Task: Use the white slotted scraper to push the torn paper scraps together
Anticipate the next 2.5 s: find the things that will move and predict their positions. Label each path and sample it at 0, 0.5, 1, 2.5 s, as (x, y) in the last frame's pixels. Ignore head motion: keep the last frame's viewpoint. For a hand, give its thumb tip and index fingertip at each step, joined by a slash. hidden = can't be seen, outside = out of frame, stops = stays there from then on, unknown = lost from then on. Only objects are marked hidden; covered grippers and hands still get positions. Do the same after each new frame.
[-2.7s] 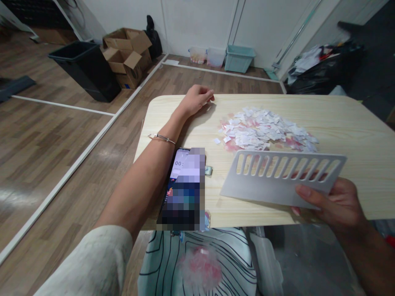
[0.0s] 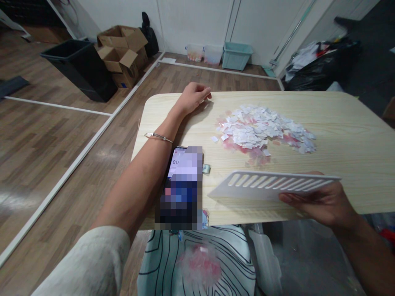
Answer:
right hand: (273, 196)/(273, 188) (277, 191)/(279, 185) (282, 188)/(282, 186) (281, 189)/(283, 189)

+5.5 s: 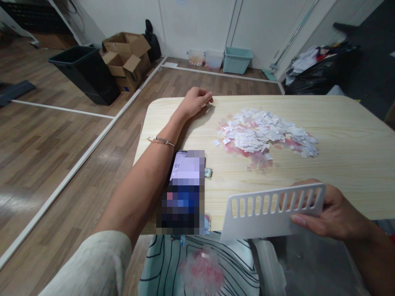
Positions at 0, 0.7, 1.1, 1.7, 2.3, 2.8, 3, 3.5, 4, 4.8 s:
white slotted plastic scraper: (273, 213) (283, 172) (282, 178) (280, 184) (279, 183) (277, 184) (277, 188) (277, 185) (281, 185) (280, 189)
right hand: (282, 212)/(288, 215) (288, 179)/(288, 180) (289, 182)/(296, 182) (287, 189)/(294, 191) (287, 188)/(296, 187) (286, 189)/(294, 189) (286, 194)/(292, 192) (284, 191)/(292, 194) (289, 191)/(297, 190) (287, 192)/(295, 194)

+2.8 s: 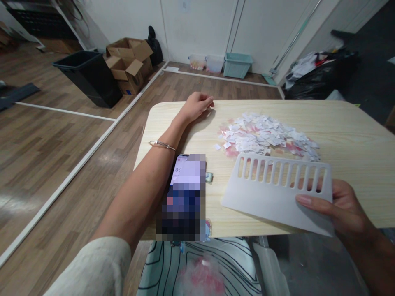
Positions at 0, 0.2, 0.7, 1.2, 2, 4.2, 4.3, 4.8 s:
white slotted plastic scraper: (279, 191) (279, 195) (278, 191) (283, 192) (282, 195) (271, 194) (271, 194) (276, 190)
right hand: (288, 196)/(296, 196) (288, 202)/(294, 199) (286, 198)/(294, 201) (291, 198)/(299, 198) (289, 199)/(297, 202) (283, 197)/(275, 190) (282, 197)/(276, 191) (288, 191)/(291, 183)

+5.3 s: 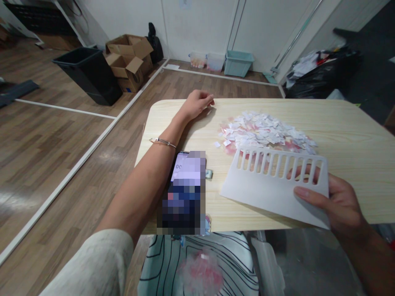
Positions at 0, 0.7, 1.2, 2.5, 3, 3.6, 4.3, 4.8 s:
white slotted plastic scraper: (276, 184) (271, 187) (265, 187) (274, 183) (274, 181) (278, 177) (276, 181) (275, 180)
right hand: (286, 187)/(293, 178) (280, 190)/(283, 181) (278, 190)/(274, 178) (285, 182)/(284, 170) (287, 180)/(286, 169) (289, 178)/(294, 166) (286, 185)/(287, 173) (287, 182)/(284, 174)

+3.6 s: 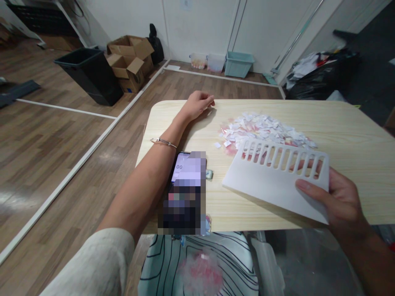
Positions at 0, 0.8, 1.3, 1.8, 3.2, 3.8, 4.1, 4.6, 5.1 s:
white slotted plastic scraper: (278, 178) (276, 181) (275, 181) (270, 181) (263, 186) (261, 189) (269, 190) stops
right hand: (289, 179)/(294, 166) (286, 185)/(287, 173) (287, 182)/(284, 175) (284, 182)/(281, 179) (277, 190)/(273, 190) (278, 192)/(274, 193) (285, 189)/(283, 193) (283, 188)/(284, 188) (284, 188)/(286, 189)

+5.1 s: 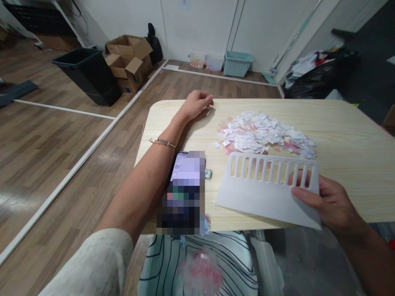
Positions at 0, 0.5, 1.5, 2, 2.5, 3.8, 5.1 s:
white slotted plastic scraper: (270, 187) (267, 188) (261, 187) (262, 187) (262, 193) (262, 192) (274, 192)
right hand: (282, 187)/(284, 188) (282, 186)/(280, 189) (282, 191)/(274, 191) (281, 191)/(272, 191) (282, 197)/(274, 196) (283, 195)/(274, 196) (289, 186)/(286, 191)

